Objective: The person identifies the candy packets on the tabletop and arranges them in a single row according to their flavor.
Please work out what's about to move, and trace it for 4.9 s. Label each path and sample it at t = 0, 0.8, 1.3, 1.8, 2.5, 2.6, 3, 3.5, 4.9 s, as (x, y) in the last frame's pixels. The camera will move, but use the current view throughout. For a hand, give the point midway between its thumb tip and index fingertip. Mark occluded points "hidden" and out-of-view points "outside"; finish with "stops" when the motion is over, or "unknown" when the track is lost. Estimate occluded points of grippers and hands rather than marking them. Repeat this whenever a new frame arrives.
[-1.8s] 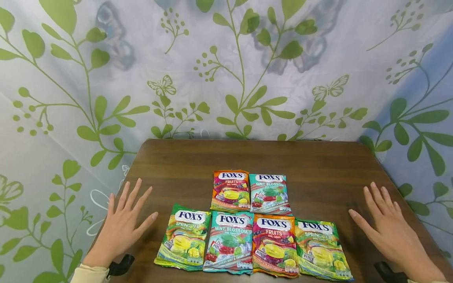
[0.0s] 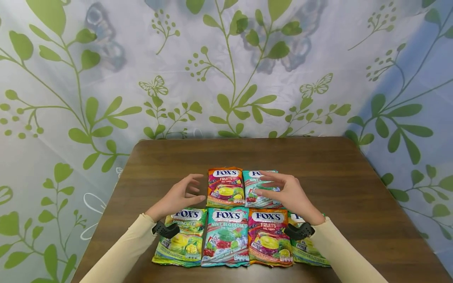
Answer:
orange Fox's Fruits candy packet: (226, 188) (226, 188) (226, 188) (225, 188) (223, 188) (221, 186) (207, 179) (180, 169) (153, 159)
left hand: (206, 187) (212, 185) (217, 186) (218, 187) (217, 187) (215, 186) (201, 178) (175, 167) (146, 157)
right hand: (262, 182) (241, 182) (237, 184) (234, 185) (232, 184) (231, 183) (218, 177) (192, 165) (165, 159)

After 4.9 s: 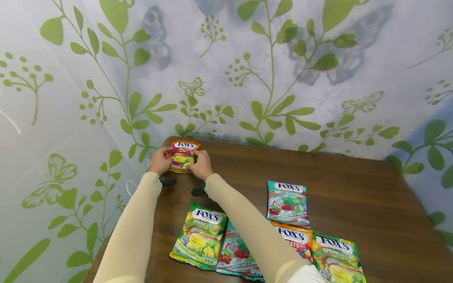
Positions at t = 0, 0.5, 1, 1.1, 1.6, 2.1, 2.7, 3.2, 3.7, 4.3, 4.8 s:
orange Fox's Fruits candy packet: (294, 242) (294, 242) (294, 242) (294, 242) (294, 242) (294, 242) (294, 242) (294, 242) (294, 242) (304, 268) (304, 269)
left hand: (175, 153) (174, 154) (180, 150) (184, 148) (202, 155) (221, 170) (245, 201) (280, 247) (288, 256) (287, 254) (289, 259)
right hand: (193, 157) (192, 157) (198, 157) (200, 156) (212, 158) (229, 177) (260, 209) (289, 229) (308, 248) (307, 252) (307, 252)

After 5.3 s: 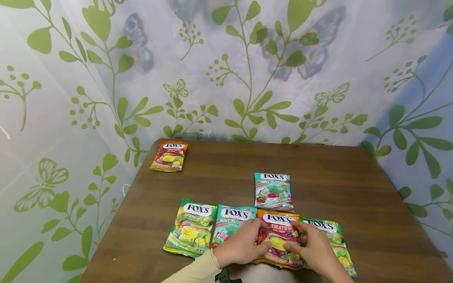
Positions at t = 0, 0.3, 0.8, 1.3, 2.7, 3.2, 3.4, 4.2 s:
orange Fox's Fruits candy packet: (279, 238) (280, 237) (280, 237) (282, 234) (256, 200) (242, 185) (238, 180) (220, 164)
left hand: (273, 238) (273, 235) (272, 235) (274, 234) (250, 201) (236, 185) (232, 180) (214, 164)
right hand: (290, 235) (291, 234) (292, 231) (296, 229) (272, 196) (259, 181) (254, 177) (233, 162)

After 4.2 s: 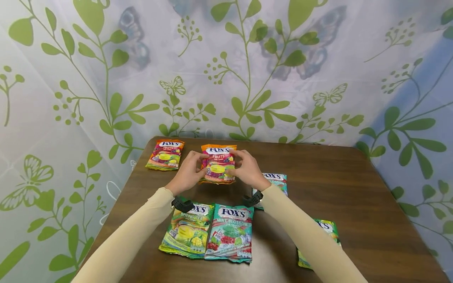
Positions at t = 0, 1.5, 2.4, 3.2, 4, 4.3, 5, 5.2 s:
orange Fox's Fruits candy packet: (218, 164) (199, 156) stops
left hand: (212, 164) (193, 154) (192, 154) (193, 155) (205, 152) (213, 154) (238, 169) (244, 176)
right hand: (231, 161) (209, 156) (209, 156) (210, 156) (216, 151) (223, 152) (242, 154) (249, 158)

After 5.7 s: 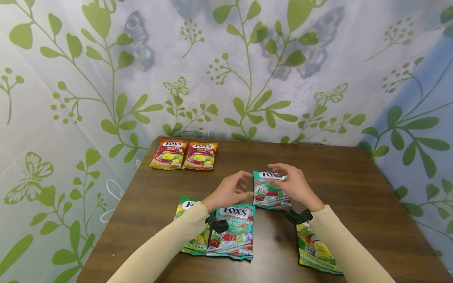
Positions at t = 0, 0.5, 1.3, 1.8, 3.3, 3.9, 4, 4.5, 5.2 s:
teal Fox's Mint Blossom candy packet: (271, 191) (272, 191) (272, 190) (272, 190) (261, 180) (245, 166) (244, 165) (235, 159) (233, 157)
left hand: (256, 186) (262, 191) (263, 188) (264, 187) (255, 177) (239, 162) (237, 161) (230, 155) (227, 154)
right hand: (272, 173) (285, 187) (284, 190) (284, 189) (276, 178) (259, 164) (257, 162) (248, 157) (244, 156)

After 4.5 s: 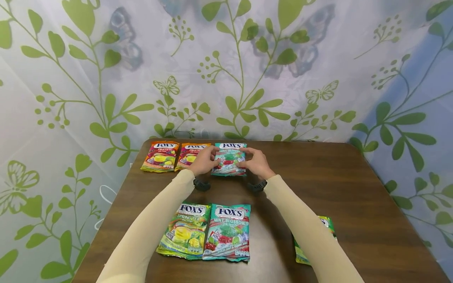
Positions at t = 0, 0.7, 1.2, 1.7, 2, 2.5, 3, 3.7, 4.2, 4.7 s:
left hand: (224, 155) (220, 154) (221, 154) (221, 155) (221, 155) (222, 155) (225, 153) (235, 169) (230, 192) (221, 213)
right hand: (242, 156) (238, 155) (238, 156) (238, 156) (238, 156) (238, 156) (240, 155) (237, 160) (241, 179) (250, 203)

